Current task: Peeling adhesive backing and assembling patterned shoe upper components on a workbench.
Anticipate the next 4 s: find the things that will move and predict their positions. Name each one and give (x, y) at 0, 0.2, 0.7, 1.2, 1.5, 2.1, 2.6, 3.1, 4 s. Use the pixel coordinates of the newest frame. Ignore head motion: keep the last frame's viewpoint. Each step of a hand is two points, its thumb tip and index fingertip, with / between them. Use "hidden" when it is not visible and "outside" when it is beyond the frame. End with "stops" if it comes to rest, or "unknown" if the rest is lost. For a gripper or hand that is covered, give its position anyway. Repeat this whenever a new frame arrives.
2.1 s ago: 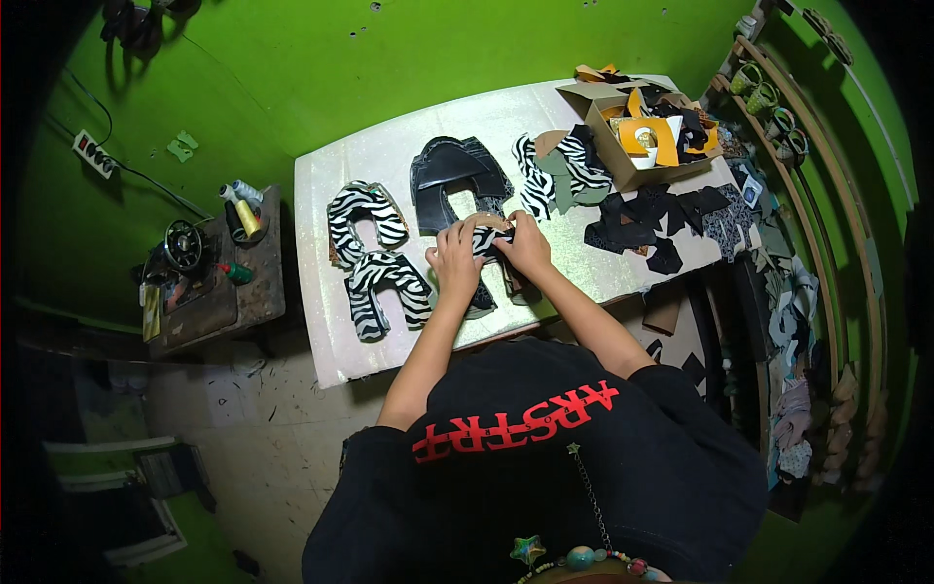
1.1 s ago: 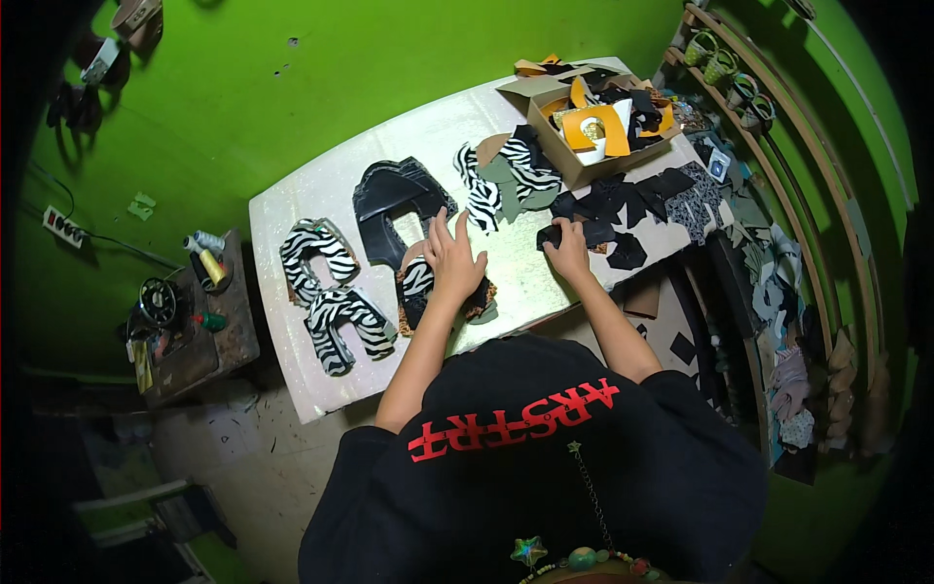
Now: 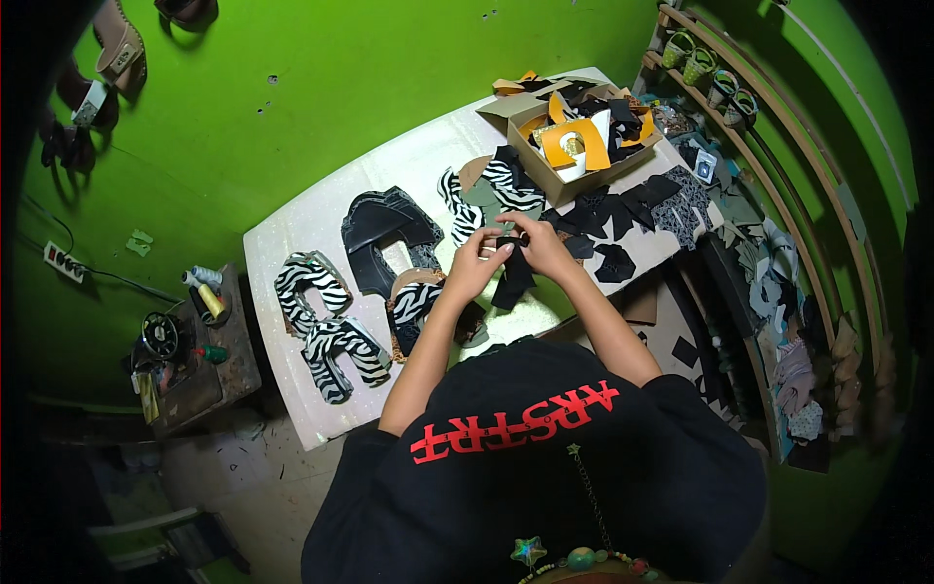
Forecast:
black patterned shoe upper piece: (514, 266) (502, 273) (463, 265) (412, 256) (387, 268) (428, 282) (432, 247) (398, 285) (396, 319)
black patterned shoe upper piece: hidden hidden (481, 280) (477, 254) (473, 256) (537, 247) (527, 261) stops
left hand: (509, 251)/(499, 236) (491, 256)/(488, 253) (437, 252)/(441, 251) (387, 253)/(393, 244) (358, 265)/(368, 256) (408, 258)/(386, 247) (422, 259)/(403, 254) (381, 304)/(370, 289) (402, 304)/(419, 296)
right hand: (512, 244)/(501, 221) (500, 255)/(490, 227) (499, 258)/(508, 251) (500, 261)/(509, 250) (498, 258)/(508, 256) (574, 221)/(572, 218) (493, 291)/(479, 244) (441, 285)/(439, 270) (435, 301)/(421, 286)

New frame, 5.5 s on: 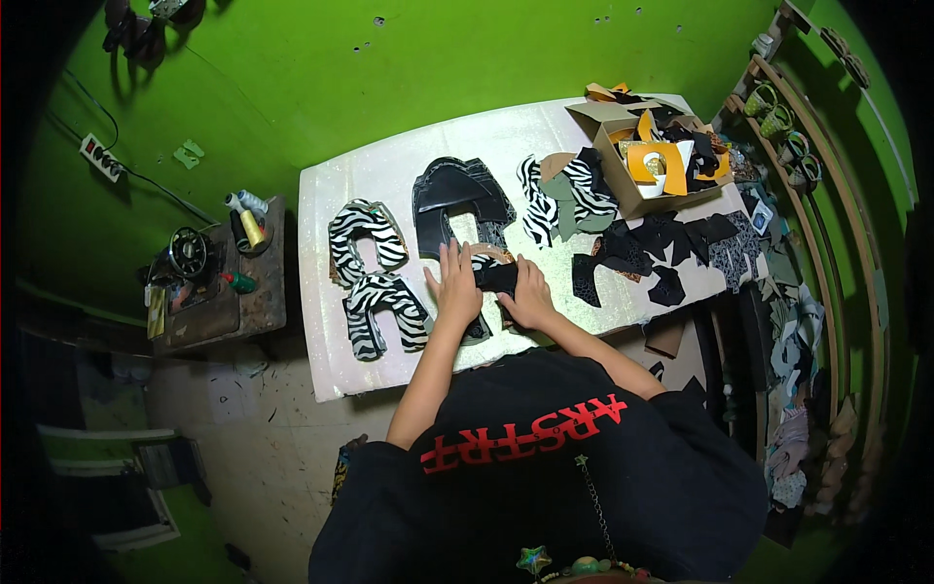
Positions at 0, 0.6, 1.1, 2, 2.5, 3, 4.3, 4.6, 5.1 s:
black patterned shoe upper piece: (590, 267) (590, 267) (590, 267) (590, 267) (590, 267) (590, 267) (547, 263) (532, 260) (486, 263)
zebra-print fabric strip: (537, 223) (537, 223) (545, 214) (478, 261) stops
left hand: (474, 289)/(465, 247) (511, 283)/(478, 244) unknown
right hand: (500, 297)/(524, 257) (531, 250)/(543, 228) (537, 239)/(544, 230) (501, 260)/(507, 262) (500, 268)/(511, 270) (501, 266)/(513, 265) (561, 275)/(560, 259) (557, 263)/(540, 257) (513, 265)/(509, 251)

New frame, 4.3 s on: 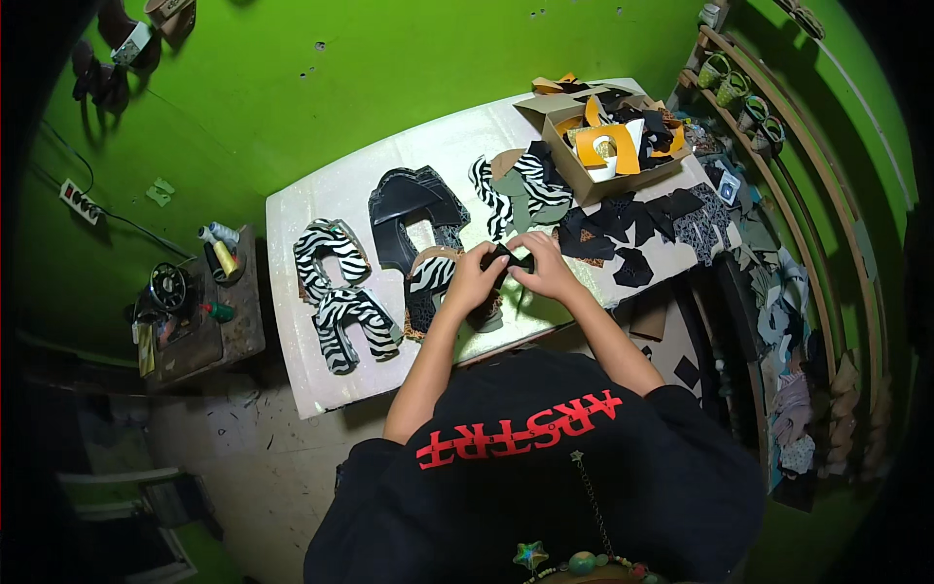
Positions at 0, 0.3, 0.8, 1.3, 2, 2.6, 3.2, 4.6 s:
black patterned shoe upper piece: (504, 258) (487, 258) (445, 267) (445, 279) (449, 278) (458, 277) stops
zebra-print fabric strip: (498, 216) (498, 216) (498, 216) (498, 216) (498, 216) (498, 216) (499, 216) (510, 256)
left hand: (505, 260)/(499, 261) (478, 255)/(472, 258) (418, 280)/(414, 269) (419, 294)/(415, 290) (423, 286)/(405, 284) (420, 283)/(400, 263) (444, 276)/(439, 271) (438, 315)/(434, 300)
right hand: (517, 269)/(514, 253) (508, 257)/(494, 254) (469, 265)/(464, 252) (461, 274)/(464, 255) (469, 287)/(475, 250) (520, 256)/(532, 233) (501, 251)/(500, 229) (515, 270)/(523, 276)

